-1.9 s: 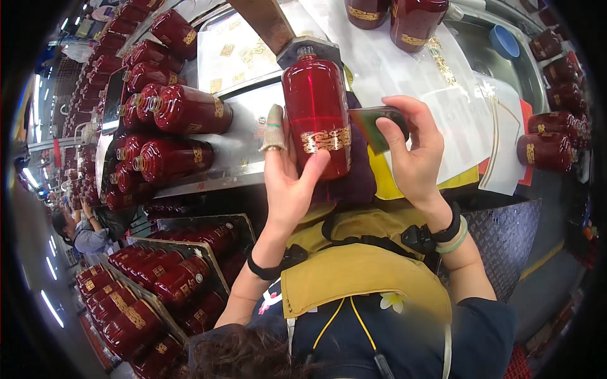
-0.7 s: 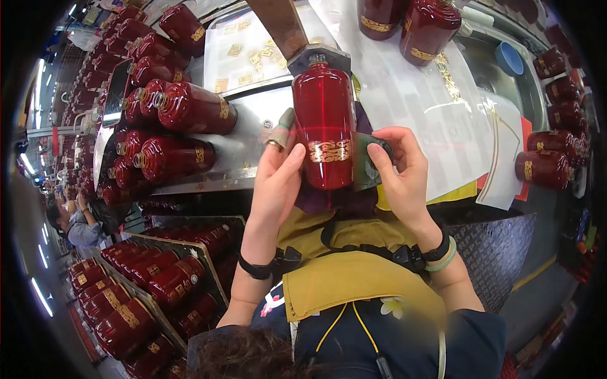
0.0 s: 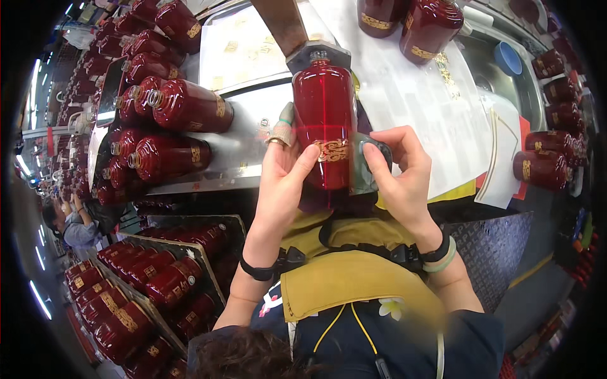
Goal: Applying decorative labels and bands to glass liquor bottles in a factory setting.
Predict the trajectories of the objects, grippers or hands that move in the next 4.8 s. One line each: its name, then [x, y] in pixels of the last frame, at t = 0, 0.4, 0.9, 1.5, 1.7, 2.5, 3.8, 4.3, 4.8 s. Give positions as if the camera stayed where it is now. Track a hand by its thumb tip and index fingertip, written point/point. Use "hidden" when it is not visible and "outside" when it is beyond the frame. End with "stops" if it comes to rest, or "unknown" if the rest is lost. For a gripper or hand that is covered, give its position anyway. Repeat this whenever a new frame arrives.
dark green squeegee card: [368, 163] [346, 158] [400, 128] [356, 113] [337, 107] hidden [377, 154] [400, 152] [407, 144]
left hand: [318, 146]/[296, 107] [305, 148]/[295, 111] [333, 174]/[331, 138] [340, 178]/[293, 128] [347, 178]/[295, 128] [339, 180]/[294, 128] [319, 175]/[315, 155] [328, 178]/[336, 158] [319, 177]/[340, 158]
right hand: [366, 148]/[373, 140] [344, 142]/[354, 138] [406, 124]/[409, 105] [340, 190]/[325, 183] [350, 140]/[339, 132] [326, 172]/[318, 169] [376, 160]/[381, 150] [391, 157]/[406, 146] [408, 143]/[421, 133]

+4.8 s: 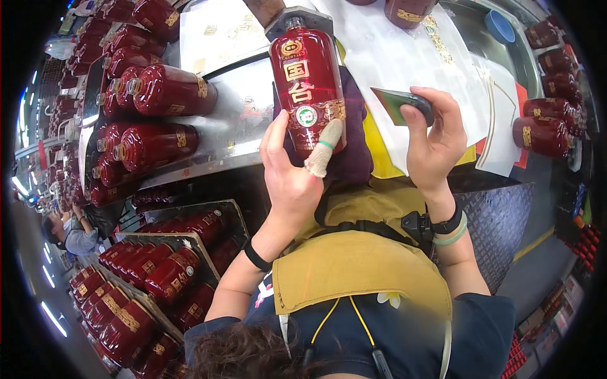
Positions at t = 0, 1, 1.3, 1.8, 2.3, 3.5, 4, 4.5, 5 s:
dark green squeegee card: [400, 105] [327, 102] [334, 95] [319, 148] [327, 87] hidden [394, 129] [360, 79] [363, 75]
square gold character decal: hidden hidden hidden hidden hidden [241, 54] [317, 80] [312, 84] [317, 80]
left hand: [309, 149]/[329, 125] [313, 143]/[277, 99] [310, 143]/[280, 97] [324, 139]/[284, 93] [317, 145]/[281, 100] [241, 61]/[216, 40] [304, 115]/[309, 71] [300, 85]/[286, 59] [296, 69]/[286, 50]
right hand: [400, 105]/[414, 93] [343, 111]/[335, 109] [351, 110]/[346, 108] [347, 142]/[337, 141] [344, 97]/[338, 92] [335, 152]/[304, 131] [344, 120]/[350, 96] [317, 80]/[337, 51] [322, 73]/[336, 51]

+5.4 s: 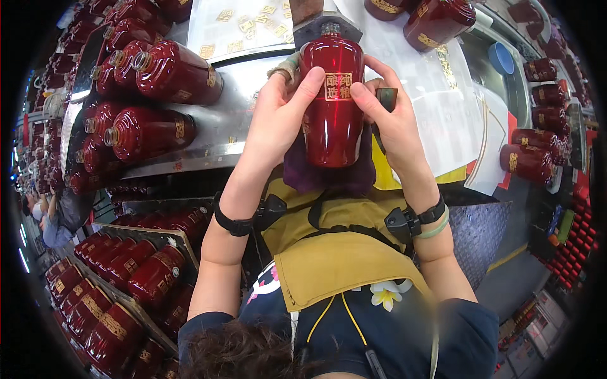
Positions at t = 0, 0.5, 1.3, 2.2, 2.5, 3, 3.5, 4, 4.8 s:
dark green squeegee card: [386, 99] [384, 98] [384, 97] [368, 126] [360, 136] [361, 134] [399, 92] [356, 76] [352, 46]
left hand: [319, 70]/[314, 63] [324, 72]/[311, 67] [322, 71]/[314, 63] [326, 83]/[311, 61] [330, 88]/[311, 60] [331, 88]/[307, 54] [307, 80]/[286, 57] [345, 95]/[308, 60] [224, 97]/[248, 69]
right hand: [349, 91]/[359, 62] [345, 89]/[360, 62] [347, 88]/[359, 62] [370, 103]/[373, 84] [359, 115]/[361, 106] [357, 117]/[361, 107] [406, 76]/[400, 62] [373, 76]/[361, 54] [348, 135]/[335, 127]

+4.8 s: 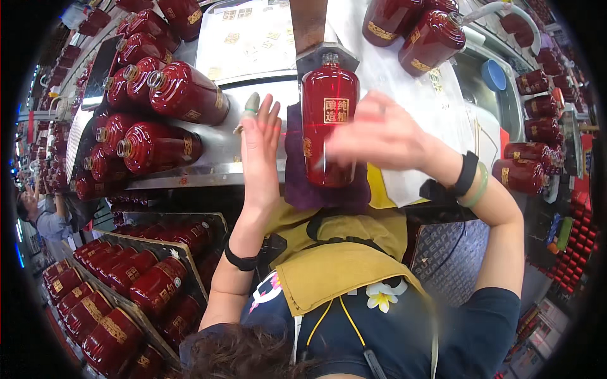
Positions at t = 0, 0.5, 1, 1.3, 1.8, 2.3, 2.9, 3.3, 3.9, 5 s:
dark green squeegee card: [349, 77] [347, 59] hidden hidden hidden hidden hidden hidden hidden hidden
gold-striped decal sheet: [80, 133] [80, 133] [80, 133] [80, 133] [80, 133] [80, 133] [79, 136] [72, 135] [346, 221] [439, 150]
left hand: [233, 120]/[254, 93] [268, 124]/[287, 97] [343, 172]/[296, 116] [335, 167]/[294, 117] [337, 169]/[273, 117] [67, 168]/[67, 164] [57, 138]/[65, 134] [54, 136]/[61, 127] [291, 240]/[261, 213] [207, 149]/[201, 146]
right hand: [345, 158]/[333, 150] [357, 73]/[359, 61] [482, 112]/[485, 117] [476, 123]/[480, 127] [480, 123]/[485, 118] [475, 110]/[479, 106] [458, 118]/[460, 114] [433, 123]/[435, 118] [425, 171]/[413, 151] [466, 185]/[458, 147]

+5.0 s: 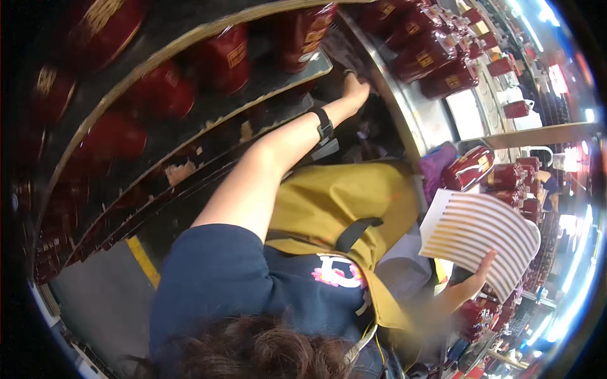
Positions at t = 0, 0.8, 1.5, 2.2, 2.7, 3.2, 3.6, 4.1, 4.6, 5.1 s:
dark green squeegee card: hidden hidden hidden hidden hidden hidden [441, 217] [456, 253] [433, 238] [426, 230]
gold-striped decal sheet: [479, 237] [469, 264] [461, 250] [453, 235] [447, 222] [441, 184] [469, 196] [464, 169] [469, 175] [490, 173]
bunch of gold-striped decal sheets: hidden hidden hidden hidden [345, 82] [368, 138] [477, 96] [503, 102] [503, 107] [502, 163]
left hand: [366, 82]/[360, 74] [296, 46]/[290, 46] [290, 43]/[288, 43] [316, 56]/[315, 54] [349, 90]/[345, 86] [361, 161]/[365, 137] [449, 201]/[458, 188] [455, 159]/[462, 150] [465, 170]/[467, 175] [486, 201]/[487, 193]
right hand: [492, 253]/[486, 244] [481, 266]/[471, 266] unknown

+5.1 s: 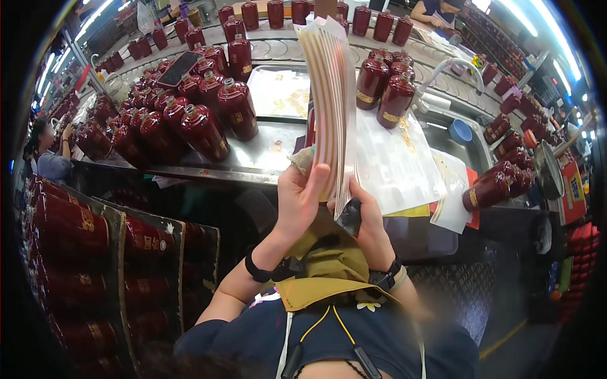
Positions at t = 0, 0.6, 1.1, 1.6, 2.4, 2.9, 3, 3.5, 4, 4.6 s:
dark green squeegee card: [349, 217] [351, 220] [377, 214] [389, 212] [396, 192] [420, 196] [421, 196] [406, 195] [417, 193] hidden
gold-striped decal sheet: [337, 114] [346, 120] [370, 133] [380, 148] [374, 112] [365, 124] [367, 123] [361, 112] [402, 112] [451, 137]
bunch of gold-striped decal sheets: [321, 104] [327, 110] [331, 121] [359, 134] [367, 108] [359, 126] [360, 125] [351, 107] [344, 93] [260, 84]
left hand: [326, 166]/[328, 152] [335, 164]/[337, 155] [350, 170]/[346, 155] [372, 162]/[364, 144] [368, 144]/[369, 136] [378, 136]/[372, 120] [372, 128]/[368, 114] [354, 132]/[353, 111] [365, 119]/[357, 106] [217, 95]/[216, 82]
right hand: [354, 176]/[337, 177] [357, 178]/[341, 178] [393, 177]/[387, 172] [409, 178]/[403, 169] [406, 164]/[399, 167] [422, 172]/[426, 150] [421, 170]/[424, 149] [407, 165]/[413, 150] [427, 166]/[430, 161] [482, 135]/[483, 127]

